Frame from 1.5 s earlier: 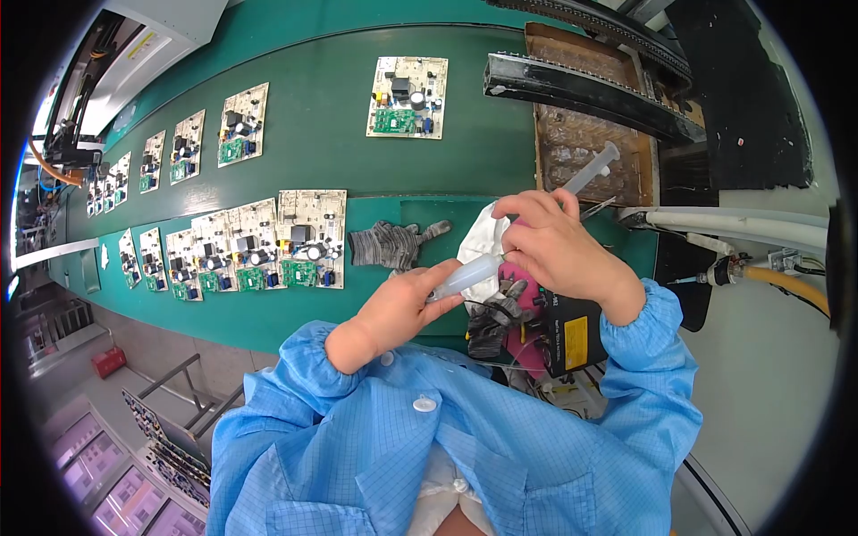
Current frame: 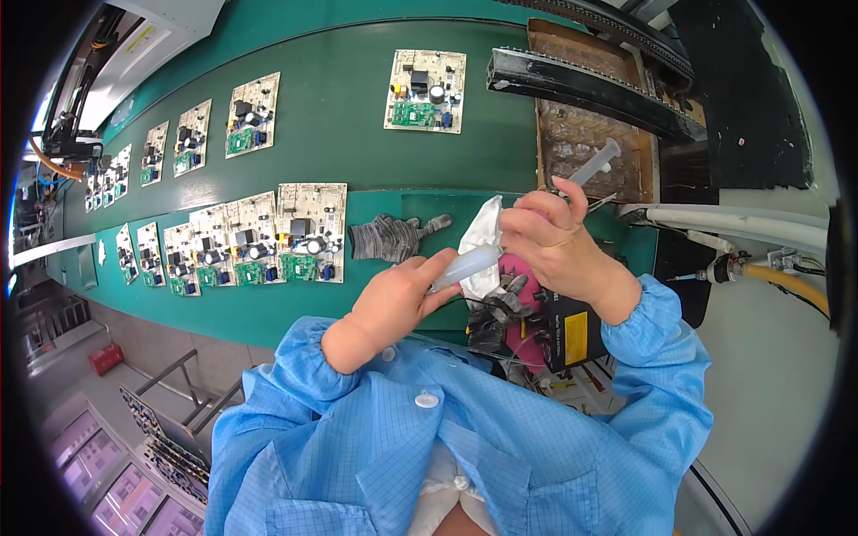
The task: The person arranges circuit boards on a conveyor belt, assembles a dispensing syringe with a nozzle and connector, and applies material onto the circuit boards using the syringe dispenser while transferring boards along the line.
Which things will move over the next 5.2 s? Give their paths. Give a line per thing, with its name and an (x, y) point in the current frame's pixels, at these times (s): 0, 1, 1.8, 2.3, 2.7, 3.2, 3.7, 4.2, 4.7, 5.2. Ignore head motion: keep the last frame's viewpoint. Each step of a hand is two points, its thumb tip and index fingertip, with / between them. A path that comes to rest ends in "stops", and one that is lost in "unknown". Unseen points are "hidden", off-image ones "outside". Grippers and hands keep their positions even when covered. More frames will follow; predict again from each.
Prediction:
dispensing syringe with blue connector: (465, 265) (335, 243) (405, 254) (518, 349) (555, 324) (510, 227) (528, 231) stops
left hand: (455, 293)/(454, 255) (329, 234)/(337, 224) (398, 232)/(416, 238) (433, 334)/(441, 299) (361, 248)/(356, 232) (318, 264)/(311, 237) (321, 292)/(313, 266) (355, 300)/(353, 294) (347, 191)/(359, 186) (346, 201)/(387, 188)
right hand: (521, 250)/(515, 249) (399, 248)/(399, 243) (417, 395)/(415, 360) (545, 381)/(540, 354) (586, 331)/(569, 321) (490, 216)/(530, 220) (356, 273)/(357, 263) (361, 247)/(360, 243) (350, 262)/(357, 260) (345, 281)/(350, 282)

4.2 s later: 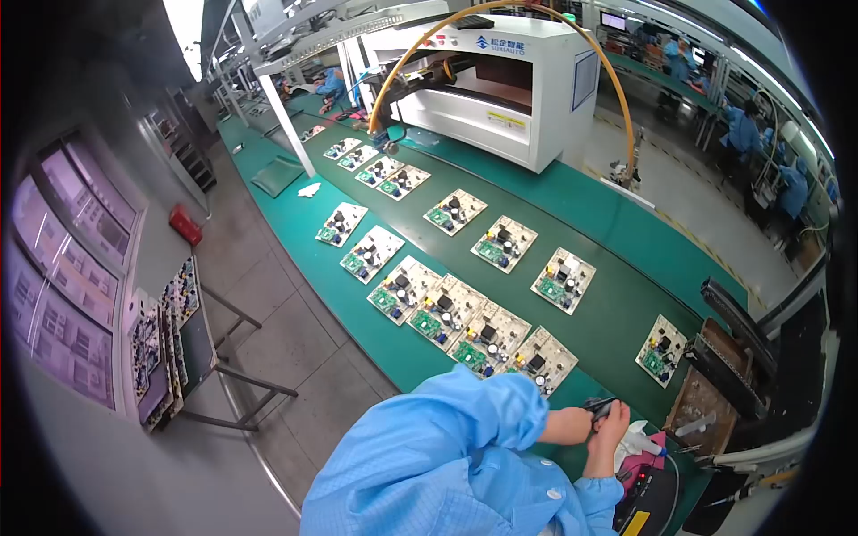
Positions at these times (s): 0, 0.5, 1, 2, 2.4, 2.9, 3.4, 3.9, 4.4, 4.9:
left hand: (575, 428)/(572, 425) (622, 369)/(630, 371) (624, 374)/(638, 381) (603, 337)/(638, 357) (617, 351)/(648, 366) (622, 370)/(649, 360) (614, 341)/(641, 350) (623, 347)/(649, 356) (628, 366)/(645, 366) (608, 334)/(637, 344)
right hand: (615, 401)/(611, 399) (622, 403)/(619, 405) (605, 412)/(602, 414) (645, 409)/(646, 407) (635, 404)/(638, 403) (635, 403)/(639, 403) (654, 400)/(657, 397) (648, 392)/(649, 393) (639, 400)/(639, 402) (678, 412)/(675, 409)

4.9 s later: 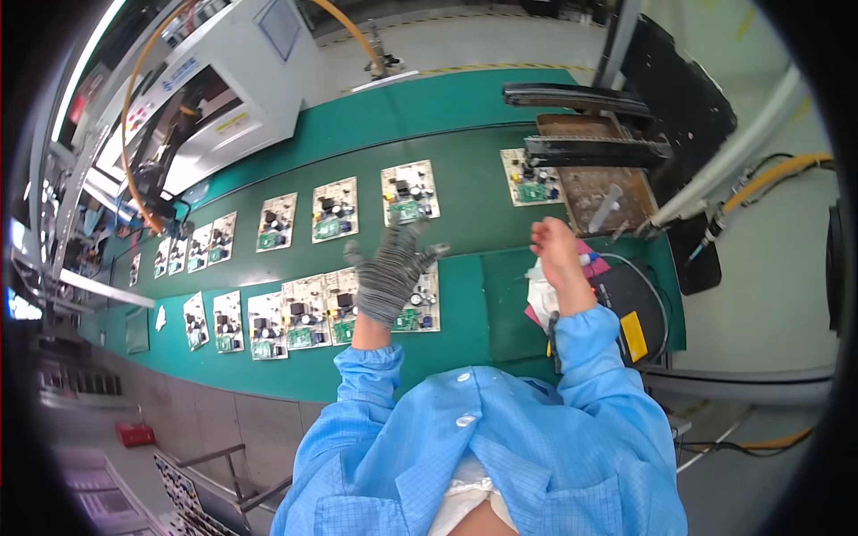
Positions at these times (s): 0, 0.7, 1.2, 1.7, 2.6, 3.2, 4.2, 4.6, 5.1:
dispensing syringe with blue connector: (579, 261) (579, 261) (579, 261) (579, 261) (579, 244) (579, 250) stops
cream circuit board with green underside: (409, 192) (409, 192) (409, 192) (409, 192) (436, 189) (489, 270) (495, 274) stops
left hand: (358, 239)/(409, 212) (411, 233)/(433, 220) (402, 199)/(427, 193) (448, 164)/(444, 150) (447, 224)/(435, 207) (500, 328)/(495, 288) unknown
right hand: (539, 220)/(533, 221) (421, 278)/(423, 272) (434, 263)/(438, 262) (549, 276)/(551, 275) (604, 240)/(588, 238) (578, 242)/(593, 241) (571, 243)/(589, 237) stops

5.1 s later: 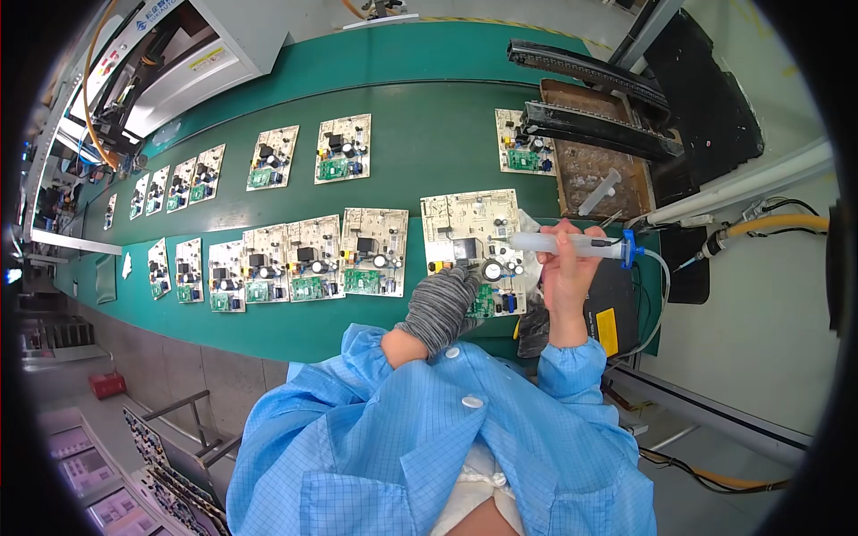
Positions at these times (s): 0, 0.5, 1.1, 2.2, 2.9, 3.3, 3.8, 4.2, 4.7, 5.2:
dispensing syringe with blue connector: (567, 245) (636, 236) (635, 234) (633, 234) (628, 236) (631, 246) (608, 244) (597, 252) stops
cream circuit board with green underside: (473, 253) (448, 128) (566, 64) (601, 87) (619, 94) stops
cream circuit board with green underside: (526, 141) (526, 141) (526, 141) (526, 141) (526, 141) (510, 149) (485, 212) (494, 246) stops
left hand: (474, 321)/(476, 276) (444, 176)/(438, 150) (518, 63)/(540, 75) (564, 89)/(580, 95) (519, 159)/(521, 142) (515, 171)/(509, 160) (471, 276)/(480, 236) (476, 316)/(489, 272) stops
right hand: (561, 235)/(582, 231) (670, 241)/(656, 230) (660, 232)/(650, 225) (658, 234)/(648, 225) (656, 237)/(643, 226) (651, 246)/(649, 240) (621, 237)/(627, 236) (591, 242)/(613, 232) (591, 240)/(610, 239) (592, 243)/(612, 243)

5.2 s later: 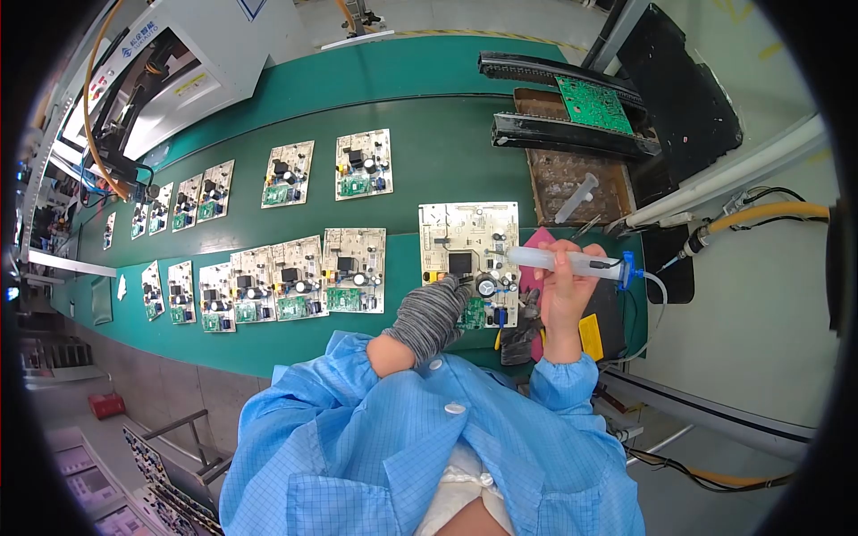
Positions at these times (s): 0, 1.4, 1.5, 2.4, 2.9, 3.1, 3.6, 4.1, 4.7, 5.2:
dispensing syringe with blue connector: (567, 263) (604, 241) (601, 240) (601, 237) (604, 238) (602, 241) (597, 264) (568, 268) (521, 270) (518, 267)
cream circuit board with green underside: (469, 264) (538, 65) (543, 71) (553, 74) (553, 77) (563, 95) stops
cream circuit board with green underside: (363, 163) (363, 163) (363, 163) (363, 163) (363, 163) (363, 163) (394, 161) (422, 213) (421, 278) (421, 276)
left hand: (454, 332)/(465, 290) (487, 103)/(493, 97) (497, 104)/(512, 96) (512, 104)/(528, 101) (497, 99)/(513, 111) (444, 140)/(438, 132) (387, 200)/(385, 173) (422, 274)/(419, 232) (421, 347)/(416, 307) (419, 347)/(414, 306)
right hand: (559, 253)/(580, 251) (629, 239)/(620, 234) (626, 237)/(618, 231) (626, 236)/(616, 228) (630, 236)/(622, 230) (630, 238)/(620, 231) (627, 261)/(615, 252) (586, 261)/(588, 255) (510, 258)/(539, 251) (510, 255)/(537, 249)

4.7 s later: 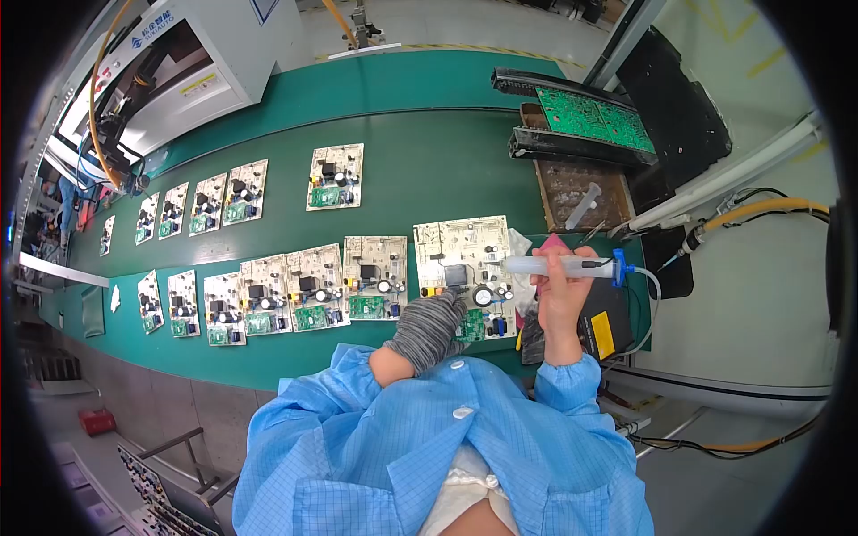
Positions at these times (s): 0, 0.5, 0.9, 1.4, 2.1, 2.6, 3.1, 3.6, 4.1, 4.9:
dispensing syringe with blue connector: (560, 267) (558, 264) (557, 265) (575, 256) (600, 267) (566, 256) (567, 275) (557, 278) (597, 278) (588, 261)
cream circuit board with green underside: (465, 279) (465, 277) (465, 276) (460, 263) (396, 187) (255, 367) (243, 366) (235, 358) stops
left hand: (464, 346)/(458, 307) (463, 345)/(457, 307) (462, 345)/(456, 308) (460, 328)/(450, 290) (405, 207)/(399, 194) (286, 366)/(260, 370) (271, 377)/(242, 367) (265, 366)/(236, 354) (256, 367)/(241, 367) (434, 375)/(435, 375)
right hand: (552, 256)/(574, 250) (552, 253)/(572, 248) (552, 253)/(571, 250) (609, 253)/(592, 244) (627, 262)/(613, 260) (592, 246)/(568, 241) (590, 261)/(570, 262) (585, 265)/(570, 262) (615, 270)/(610, 267) (599, 248)/(594, 249)

